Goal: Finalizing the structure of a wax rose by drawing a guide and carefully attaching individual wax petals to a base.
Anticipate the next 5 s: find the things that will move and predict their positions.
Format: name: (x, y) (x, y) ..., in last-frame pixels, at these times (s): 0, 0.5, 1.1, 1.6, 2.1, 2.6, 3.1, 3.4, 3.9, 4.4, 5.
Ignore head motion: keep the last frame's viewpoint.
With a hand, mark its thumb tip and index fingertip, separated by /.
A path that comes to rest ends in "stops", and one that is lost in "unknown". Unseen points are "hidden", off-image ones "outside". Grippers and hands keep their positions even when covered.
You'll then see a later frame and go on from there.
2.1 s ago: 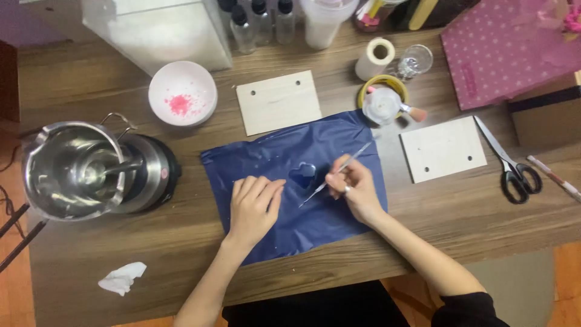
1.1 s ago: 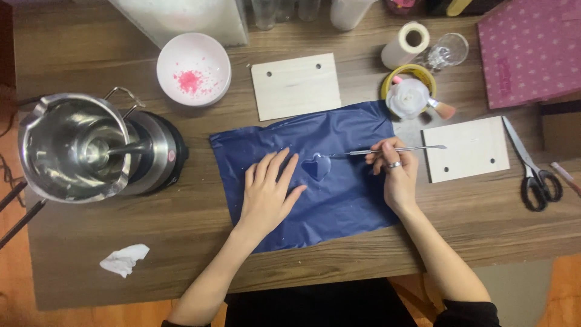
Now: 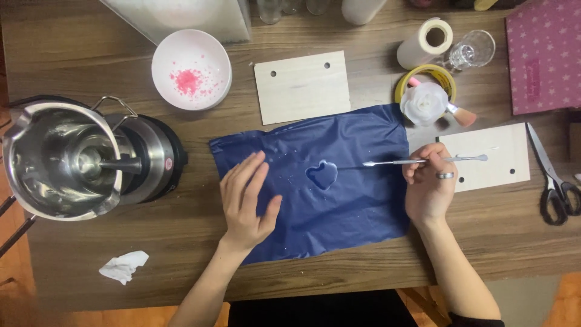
thin metal sculpting spatula: (418, 162) (416, 161) (411, 165) (417, 168) (414, 168) (413, 165) (401, 180) (388, 190) (387, 196) (370, 180) (363, 177)
left hand: (280, 195)/(269, 164) (277, 208)/(262, 167) (281, 197)/(286, 190) (289, 203)/(294, 194) (284, 194)/(294, 183) (230, 175)/(237, 166) (268, 222)/(268, 211) (268, 219)/(269, 216) (262, 209)/(266, 203) (305, 197)/(309, 197) (286, 195)/(289, 193)
right hand: (434, 152)/(423, 156) (433, 152)/(423, 155) (422, 153)/(411, 156) (418, 154)/(408, 158) (414, 156)/(404, 160) (421, 153)/(411, 155) (396, 166)/(387, 168) (376, 178)/(368, 180) (374, 183)/(365, 174) (370, 182)/(359, 170) (435, 111)/(439, 110)

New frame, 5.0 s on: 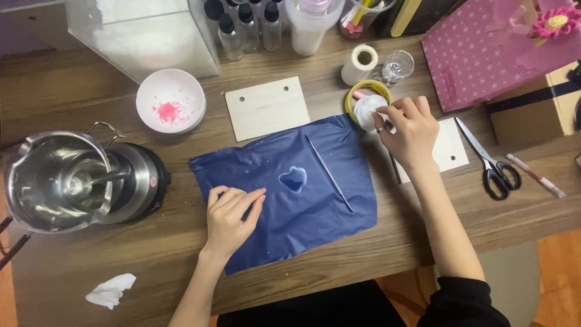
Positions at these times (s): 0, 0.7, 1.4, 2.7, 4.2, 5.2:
white wax rose: (370, 112) (293, 164) (276, 181) (267, 210) (253, 208) (260, 214)
left hand: (262, 196)/(265, 194) (268, 177)/(272, 156) (267, 189)/(262, 167) (294, 210)/(281, 204) (275, 192)/(265, 201) (286, 200)/(273, 203)
right hand: (378, 114)/(380, 112) (316, 169)/(304, 164) (287, 180)/(283, 181) (280, 207)/(275, 209) (278, 213)/(277, 224) (277, 216)/(267, 211)

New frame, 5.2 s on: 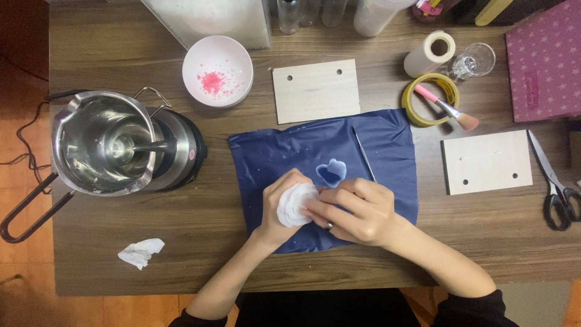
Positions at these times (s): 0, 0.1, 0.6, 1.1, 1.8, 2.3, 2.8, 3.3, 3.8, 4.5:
white wax rose: (298, 204) (298, 206) (300, 205) (296, 211) (295, 210) (281, 184) (281, 201) (290, 205) (294, 207) (297, 206)
left hand: (329, 195)/(313, 195) (330, 199)/(314, 197) (334, 201)/(312, 199) (326, 208)/(309, 206) (324, 211)/(311, 204) (323, 188)/(292, 192) (316, 176)/(292, 194) (323, 190)/(301, 204) (324, 195)/(300, 207) (329, 196)/(306, 207)
right hand: (318, 210)/(308, 203) (315, 212)/(308, 206) (318, 220)/(310, 212) (325, 236)/(322, 213) (313, 223)/(303, 215) (356, 166)/(358, 176) (347, 160)/(359, 181) (312, 186)/(313, 190) (309, 195)/(315, 200) (308, 192)/(312, 196)

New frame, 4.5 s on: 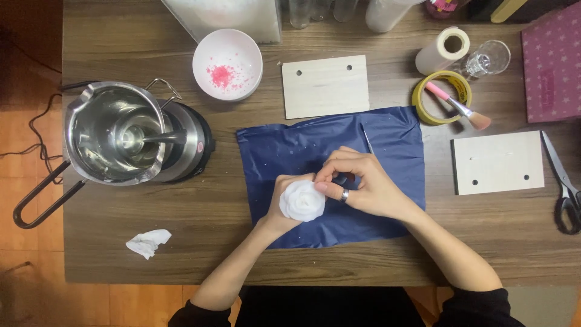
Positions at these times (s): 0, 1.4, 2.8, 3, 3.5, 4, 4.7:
white wax rose: (302, 201) (297, 181) (448, 109) stops
left hand: (334, 191)/(311, 202) (322, 171)/(307, 177) (327, 176)/(332, 166) (328, 176)/(332, 168) (330, 177)/(336, 171) (326, 173)/(332, 170) (321, 169)/(326, 165)
right hand: (313, 186)/(318, 191) (324, 188)/(326, 182) (462, 109)/(461, 113) (454, 108)/(455, 111) (454, 105)/(457, 109) (454, 111)/(459, 114) (377, 169)/(382, 170)

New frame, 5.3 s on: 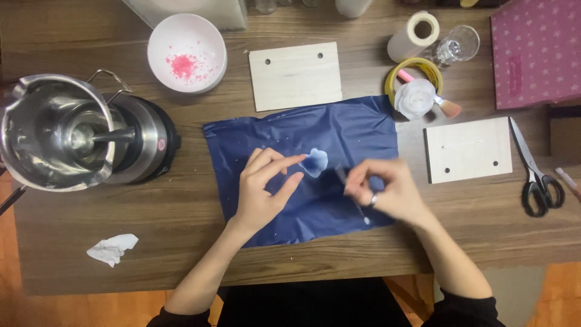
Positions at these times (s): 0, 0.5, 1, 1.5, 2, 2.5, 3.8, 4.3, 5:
thin metal sculpting spatula: (351, 193) (344, 182) (341, 174) (357, 169) (362, 169) (364, 162) (381, 130) (349, 110) (354, 110)
left hand: (300, 172)/(304, 159) (285, 173)/(288, 172) (285, 152)/(288, 163) (242, 168)/(257, 173) (17, 127)/(39, 144) (15, 113)/(23, 148) (287, 180)/(287, 172) (292, 186)/(293, 173) (292, 186)/(297, 169)
right hand: (343, 190)/(347, 184) (335, 182)/(334, 179) (349, 180)/(341, 173) (360, 171)/(357, 168) (368, 172)/(363, 168) (369, 164)/(365, 161) (369, 138)/(363, 133) (338, 117)/(343, 106) (341, 116)/(347, 110)

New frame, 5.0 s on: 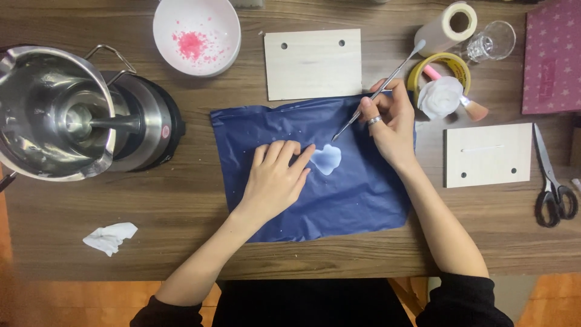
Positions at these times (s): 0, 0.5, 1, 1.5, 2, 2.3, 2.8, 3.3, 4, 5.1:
thin metal sculpting spatula: (378, 92) (378, 93) (378, 93) (377, 93) (378, 93) (376, 94) (384, 128) (398, 136) (395, 136) (392, 135)
right hand: (364, 97)/(371, 91) (364, 97)/(372, 91) (362, 100)/(371, 93) (362, 99)/(369, 92) (363, 100)/(370, 93) (361, 100)/(369, 94) (381, 121)/(393, 117) (382, 134)/(395, 134) (378, 134)/(389, 135) (375, 134)/(385, 135)

